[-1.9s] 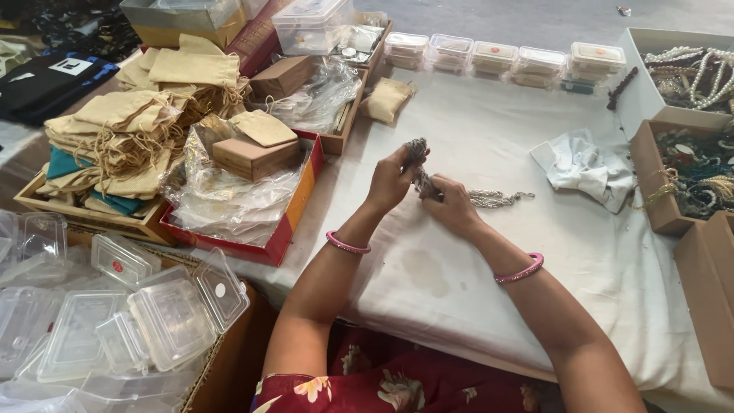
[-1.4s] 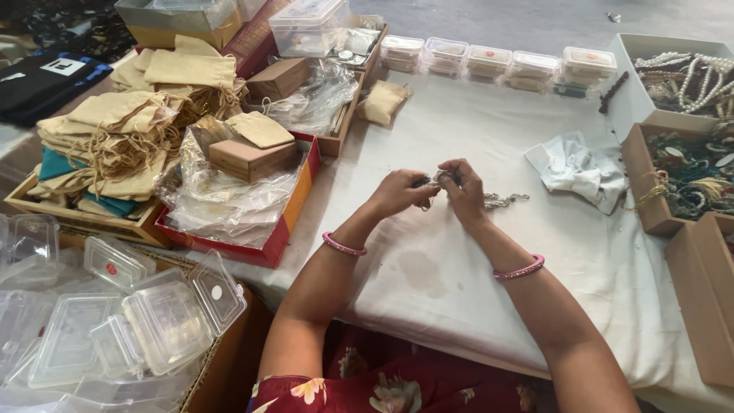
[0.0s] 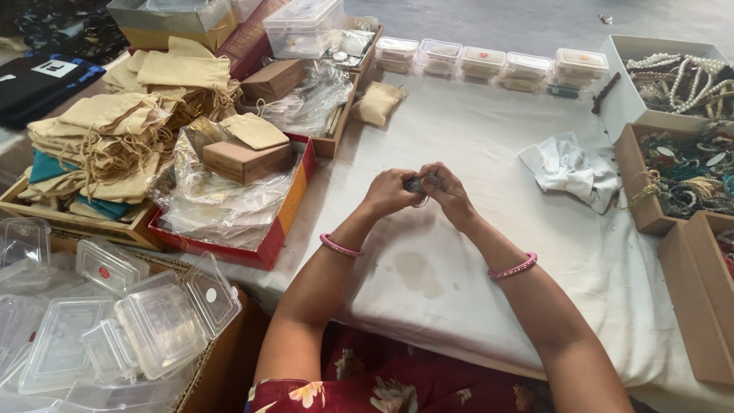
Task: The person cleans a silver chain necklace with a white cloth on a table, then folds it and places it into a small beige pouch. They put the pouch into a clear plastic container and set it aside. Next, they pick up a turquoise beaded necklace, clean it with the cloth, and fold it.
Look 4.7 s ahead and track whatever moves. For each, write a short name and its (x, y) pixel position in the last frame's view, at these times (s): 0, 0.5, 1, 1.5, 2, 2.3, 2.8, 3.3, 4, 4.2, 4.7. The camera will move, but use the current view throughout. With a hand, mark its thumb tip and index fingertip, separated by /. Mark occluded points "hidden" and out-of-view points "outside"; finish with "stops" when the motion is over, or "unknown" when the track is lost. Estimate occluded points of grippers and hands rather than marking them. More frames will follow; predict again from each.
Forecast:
silver chain necklace: (420, 184) (421, 187) (420, 187) (420, 187) (417, 187) (423, 191) (419, 174) (435, 181) (436, 177) (440, 177) (430, 180)
left hand: (422, 197)/(421, 193) (427, 198)/(426, 191) (427, 198)/(426, 191) (427, 200)/(424, 192) (412, 184)/(411, 178) (422, 182)/(428, 182) (420, 174)/(422, 169) (430, 185)/(426, 169) (435, 196)/(435, 189) (431, 195)/(429, 189) (287, 121)/(289, 116)
right hand: (424, 181)/(421, 176) (421, 181)/(422, 175) (422, 182)/(424, 174) (420, 182)/(427, 174) (427, 182)/(428, 171) (433, 180)/(429, 169) (430, 175)/(432, 166) (445, 174)/(433, 170) (445, 170)/(437, 167) (438, 173)/(439, 162) (430, 174)/(430, 163)

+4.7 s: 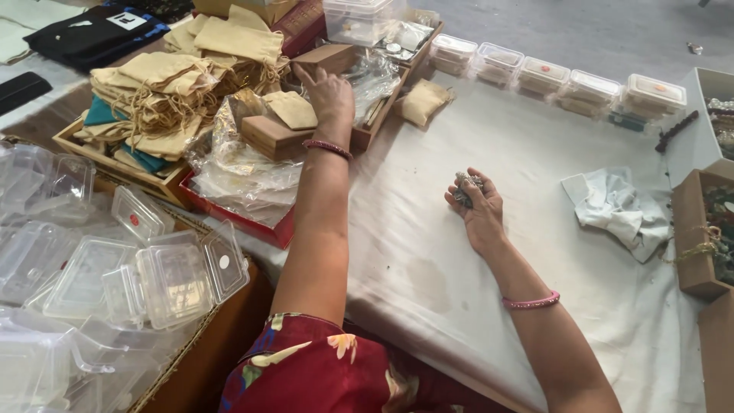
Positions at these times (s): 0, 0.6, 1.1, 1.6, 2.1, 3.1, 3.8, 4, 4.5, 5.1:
silver chain necklace: (466, 188) (487, 183) (479, 185) (456, 198) (455, 199) (462, 192) (471, 194) (473, 195) (482, 201) (475, 193)
small clear plastic bag: hidden (430, 145) (420, 173) (440, 168) (445, 181) (450, 186) (448, 177) (457, 179) (456, 177) (461, 183)
left hand: (334, 100)/(337, 96) (432, 148)/(442, 150) (444, 187)/(429, 178) (445, 178)/(444, 178) (449, 176)/(446, 178) (452, 192)/(461, 177) (454, 196)/(472, 177) (457, 194)/(475, 176) (467, 205)/(482, 180) (463, 201)/(473, 176)
right hand: (467, 182)/(469, 170) (483, 182)/(494, 162) (478, 182)/(484, 166) (453, 206)/(452, 183) (453, 206)/(449, 187) (458, 199)/(464, 185) (463, 195)/(478, 180) (465, 193)/(480, 182) (479, 190)/(494, 190) (467, 191)/(473, 173)

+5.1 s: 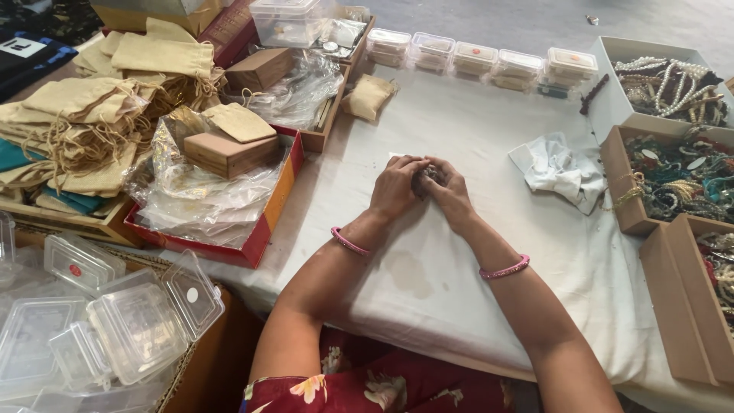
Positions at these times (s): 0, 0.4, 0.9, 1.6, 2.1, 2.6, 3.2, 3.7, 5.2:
small clear plastic bag: (415, 170) (423, 177) (423, 175) (426, 185) (423, 172) (423, 170) (429, 171) stops
left hand: (420, 186)/(425, 161) (423, 185)/(431, 163) (424, 187)/(432, 165) (427, 190)/(433, 164) (419, 176)/(418, 173) (414, 173)/(407, 170) (416, 177)/(412, 167) (407, 170)/(407, 167) (430, 201)/(431, 150)
right hand: (422, 176)/(425, 159) (427, 178)/(435, 166) (427, 178)/(436, 166) (430, 178)/(439, 167) (423, 177)/(435, 170) (426, 175)/(434, 166) (427, 179)/(439, 165) (416, 191)/(422, 165) (444, 165)/(452, 161)

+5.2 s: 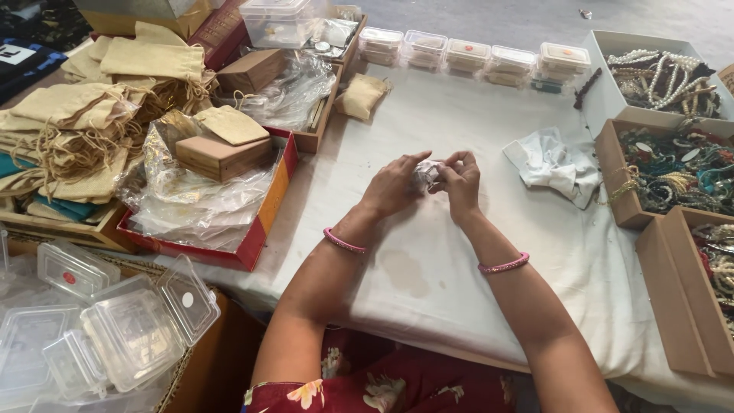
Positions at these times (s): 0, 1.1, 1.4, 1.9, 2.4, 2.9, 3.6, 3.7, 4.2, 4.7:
silver chain necklace: (427, 176) (415, 178) (415, 184) (420, 174) (432, 172) (462, 175) hidden hidden hidden hidden
small clear plastic bag: (428, 173) (416, 176) (416, 182) (421, 172) (435, 168) (465, 171) (424, 179) stops
small beige drawstring pouch: (153, 60) (153, 60) (153, 60) (153, 60) (153, 60) (153, 60) (153, 60) (153, 60) (153, 60) (204, 56)
left hand: (428, 200)/(428, 149) (425, 194)/(421, 162) (425, 199)/(423, 160) (429, 191)/(425, 164) (431, 187)/(427, 150) (417, 179)/(419, 161) (405, 160)/(405, 150) (393, 146)/(393, 135) (232, 92)/(213, 70) (265, 60)/(250, 61)
right hand: (442, 164)/(449, 159) (422, 188)/(424, 167) (431, 205)/(428, 185) (436, 166)/(440, 162) (456, 148)/(469, 139) (478, 146)/(484, 132) (419, 191)/(430, 160) (421, 190)/(431, 162) (421, 194)/(430, 167) (417, 199)/(427, 170)

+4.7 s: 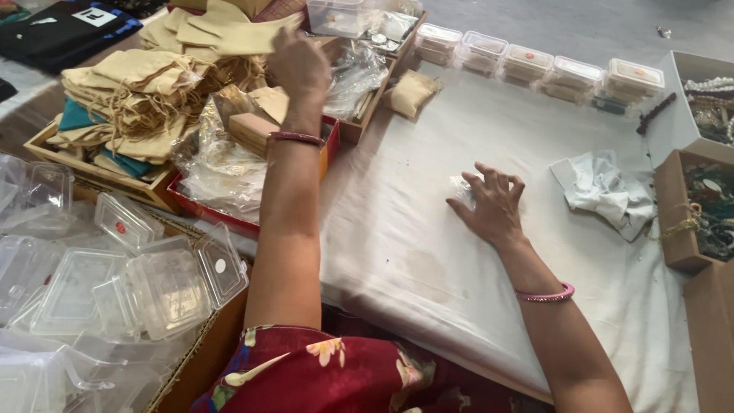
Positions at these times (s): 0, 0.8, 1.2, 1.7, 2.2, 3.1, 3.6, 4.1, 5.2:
silver chain necklace: hidden (489, 172) (490, 166) (455, 185) (477, 184) (464, 190) hidden hidden hidden
small clear plastic bag: (463, 188) (492, 170) (498, 168) (459, 186) (478, 184) (464, 199) (468, 193) (465, 197) hidden
small beige drawstring pouch: (257, 37) (442, 154) (442, 155) (443, 157) (450, 153) (472, 162) (470, 161) (473, 170) (473, 169)
left hand: (314, 44)/(300, 44) (450, 174)/(444, 175) (455, 180)/(445, 177) (441, 158)/(438, 162) (464, 181)/(463, 177) (456, 173)/(454, 163) (463, 177)/(469, 168) (455, 185)/(455, 163) (462, 193)/(464, 174)
right hand: (450, 203)/(465, 175) (509, 165)/(511, 165) (498, 172)/(508, 158) (461, 189)/(470, 180) (470, 188)/(476, 174) (453, 219)/(468, 165) (476, 194)/(478, 167) (467, 196)/(477, 173) (478, 189)/(489, 169)

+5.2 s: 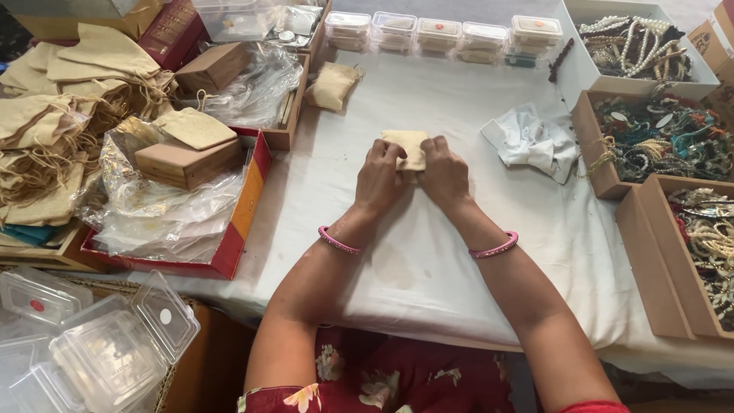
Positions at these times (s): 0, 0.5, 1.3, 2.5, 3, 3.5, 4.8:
small beige drawstring pouch: (405, 149) (417, 155) (400, 121) (396, 153) (398, 153) (394, 151) (408, 176)
left hand: (406, 174)/(403, 156) (432, 176)/(387, 116) (389, 139)/(389, 129) (392, 176)/(399, 171) (405, 198)/(402, 175) (406, 182)/(408, 173) (407, 175)/(399, 165)
right hand: (420, 167)/(425, 146) (437, 125)/(437, 126) (429, 141)/(429, 132) (433, 185)/(416, 177) (429, 176)/(421, 173) (427, 170)/(421, 171) (422, 166)/(414, 164)

